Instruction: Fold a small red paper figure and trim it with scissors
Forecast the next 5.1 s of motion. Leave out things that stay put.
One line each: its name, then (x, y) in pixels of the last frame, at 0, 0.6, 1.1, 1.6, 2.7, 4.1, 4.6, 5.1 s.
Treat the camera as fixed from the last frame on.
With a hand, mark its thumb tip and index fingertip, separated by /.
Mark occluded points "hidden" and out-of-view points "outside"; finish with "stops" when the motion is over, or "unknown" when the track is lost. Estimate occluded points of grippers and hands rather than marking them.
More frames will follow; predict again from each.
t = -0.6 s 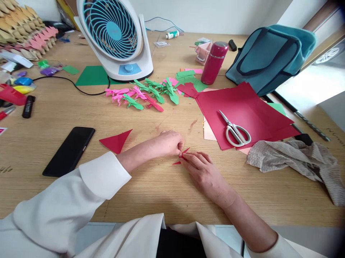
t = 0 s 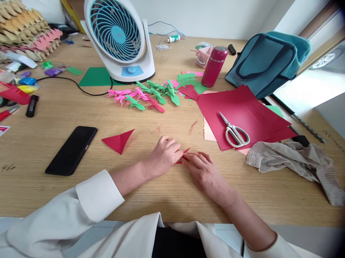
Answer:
small red folded paper figure: (183, 156) (183, 156) (181, 155) (180, 155) (180, 153) (179, 154) (176, 154) (173, 150)
left hand: (182, 154)/(178, 156) (181, 156)/(179, 158) (173, 162)/(181, 158) (172, 162)/(179, 158) (163, 160)/(175, 156) (164, 162)/(172, 158) (169, 153)/(170, 155) (167, 150)/(165, 153)
right hand: (190, 168)/(179, 160) (191, 168)/(178, 160) (190, 168)/(178, 159) (189, 168)/(179, 157) (184, 165)/(179, 158) (181, 166)/(176, 159) (182, 167)/(174, 157) (184, 161)/(178, 154)

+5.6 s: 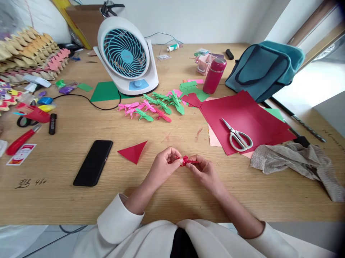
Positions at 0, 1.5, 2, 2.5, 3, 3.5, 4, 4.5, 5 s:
small red folded paper figure: (187, 161) (191, 169) (186, 167) (186, 170) (188, 166) (185, 164) (189, 164) (188, 163) (191, 162)
left hand: (182, 160)/(181, 160) (188, 170)/(189, 171) (182, 172)/(184, 173) (185, 168)/(183, 169) (186, 164)/(180, 169) (184, 163)/(183, 162) (185, 160)/(185, 161) (186, 162)/(187, 163) (187, 161)/(191, 157)
right hand: (186, 163)/(185, 163) (191, 172)/(190, 173) (186, 169)/(189, 173) (189, 170)/(189, 175) (188, 169)/(188, 171) (188, 165)/(186, 172) (189, 168)/(185, 166) (189, 167)/(189, 169) (191, 165)/(192, 170)

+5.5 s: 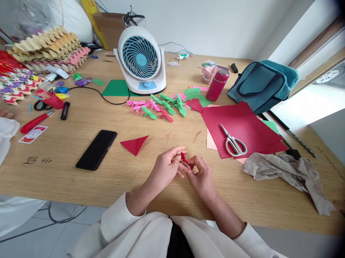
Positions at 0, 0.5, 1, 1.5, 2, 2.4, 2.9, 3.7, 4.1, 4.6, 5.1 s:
small red folded paper figure: (185, 159) (186, 159) (184, 153) (184, 146) (186, 149) (185, 147) (186, 149) (187, 150) (186, 152) (188, 154) (188, 156)
left hand: (182, 156)/(186, 148) (187, 158)/(186, 157) (188, 152)/(184, 154) (187, 146)/(186, 148) (189, 148)/(189, 151) (189, 148)/(187, 151) (189, 150)/(188, 151) (183, 150)/(187, 151) (186, 151)/(188, 153) (188, 153)/(190, 154) (189, 156)/(191, 156)
right hand: (185, 164)/(188, 170) (185, 164)/(187, 168) (186, 159)/(186, 159) (187, 147)/(187, 147) (189, 147)/(188, 148) (190, 148)/(190, 148) (191, 150)/(189, 150) (192, 149)/(190, 154) (190, 150)/(191, 154) (191, 153)/(191, 155) (190, 156)/(191, 159)

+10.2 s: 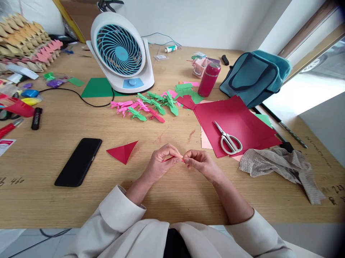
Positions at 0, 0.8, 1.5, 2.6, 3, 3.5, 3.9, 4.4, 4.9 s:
small red folded paper figure: (182, 160) (181, 160) (178, 161) (176, 162) (175, 160) (175, 159) (176, 162) (180, 158) (180, 158)

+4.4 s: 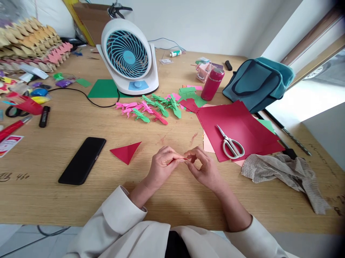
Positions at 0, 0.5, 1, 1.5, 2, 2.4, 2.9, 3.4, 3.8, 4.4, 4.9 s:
small red folded paper figure: (182, 160) (182, 160) (181, 163) (181, 167) (182, 165) (183, 172) (185, 163) (181, 158) stops
left hand: (184, 160)/(185, 159) (181, 156)/(185, 155) (181, 157)/(181, 160) (181, 158)/(179, 163) (178, 155)/(185, 156) (182, 171)/(191, 166) (184, 163)/(184, 164) (184, 160)/(183, 159) stops
right hand: (187, 162)/(185, 159) (182, 163)/(182, 164) (182, 165)/(182, 167) (181, 163)/(181, 166) (185, 162)/(185, 166) (185, 170)/(183, 173) (189, 158)/(185, 163) (184, 161)/(185, 162) (183, 162)/(186, 163) (182, 161)/(185, 163) (182, 161)/(188, 154)

